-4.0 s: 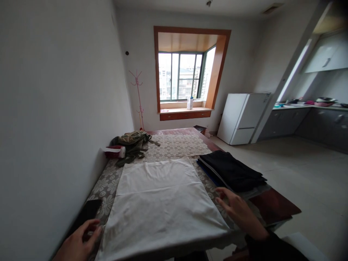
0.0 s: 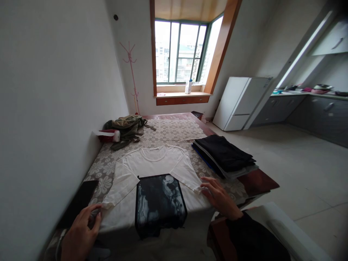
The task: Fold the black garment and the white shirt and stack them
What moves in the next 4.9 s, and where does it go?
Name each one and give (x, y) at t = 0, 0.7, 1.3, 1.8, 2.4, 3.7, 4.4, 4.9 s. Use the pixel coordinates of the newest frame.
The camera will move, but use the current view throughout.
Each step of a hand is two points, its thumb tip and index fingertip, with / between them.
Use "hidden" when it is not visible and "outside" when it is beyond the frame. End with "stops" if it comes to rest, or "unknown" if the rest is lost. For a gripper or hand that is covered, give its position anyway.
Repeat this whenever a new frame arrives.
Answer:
white shirt with black print: (158, 197) (157, 197) (157, 197) (158, 198) (150, 199) (156, 170) (151, 165) (158, 169)
left hand: (99, 214)/(102, 207) (103, 211)/(106, 206) (102, 213)/(106, 210) (106, 205)/(106, 201) (102, 208)/(103, 206) (104, 207)/(107, 204) (102, 210)/(108, 207) (119, 188)/(121, 177)
right hand: (204, 191)/(201, 190) (200, 191)/(198, 192) (201, 192)/(198, 192) (198, 194)/(194, 190) (136, 180)/(139, 179) (113, 164)/(118, 162) (114, 160)/(116, 163) (120, 162)/(117, 158)

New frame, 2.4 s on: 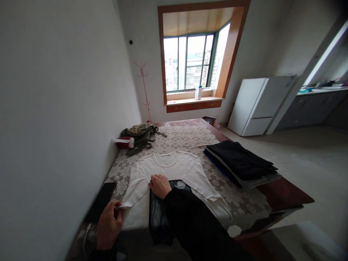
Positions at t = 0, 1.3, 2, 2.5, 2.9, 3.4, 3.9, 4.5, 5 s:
white shirt with black print: (163, 202) (168, 173) (164, 168) (169, 172) (173, 181) stops
left hand: (120, 207)/(121, 205) (122, 206)/(124, 204) (120, 208)/(125, 207) (134, 189)/(136, 180) (142, 188)/(143, 177) (144, 178)/(141, 170) (144, 180)/(139, 173) (141, 180)/(142, 173) (146, 178)/(136, 169)
right hand: (149, 184)/(152, 183) (129, 168)/(133, 166) (129, 164)/(131, 167) (135, 166)/(132, 162) (142, 196)/(142, 180) (144, 200)/(146, 180) (145, 193)/(142, 184) (144, 195)/(143, 185) (181, 169)/(188, 160)

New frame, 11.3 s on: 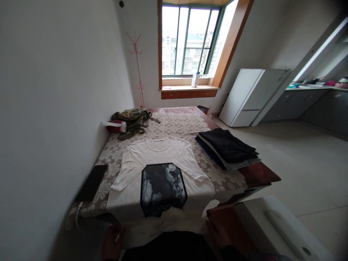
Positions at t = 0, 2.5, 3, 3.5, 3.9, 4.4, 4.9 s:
white shirt with black print: (162, 185) hidden (161, 182) (160, 173) (158, 166) stops

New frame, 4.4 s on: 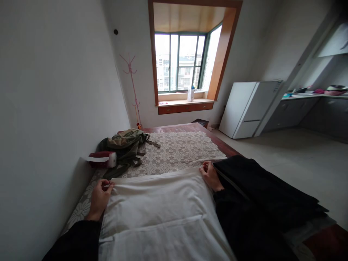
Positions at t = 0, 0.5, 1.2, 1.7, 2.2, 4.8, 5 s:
white shirt with black print: (162, 217) (162, 220) (163, 220) (164, 223) (165, 241) (169, 248) (166, 253)
left hand: (115, 183)/(109, 184) (111, 187)/(113, 183) (110, 193)/(115, 180) (110, 192)/(116, 181) (110, 199)/(109, 185) unknown
right hand: (201, 168)/(203, 166) (205, 170)/(199, 169) (204, 176)/(196, 165) (203, 177)/(197, 163) (208, 184)/(204, 168) outside outside

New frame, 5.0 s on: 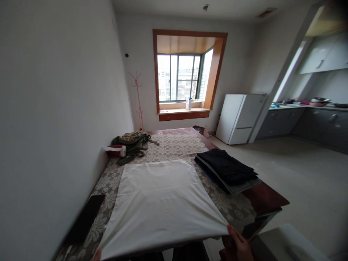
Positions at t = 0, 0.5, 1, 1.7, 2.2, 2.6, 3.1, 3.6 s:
white shirt with black print: (161, 203) (161, 202) (162, 201) (162, 194) stops

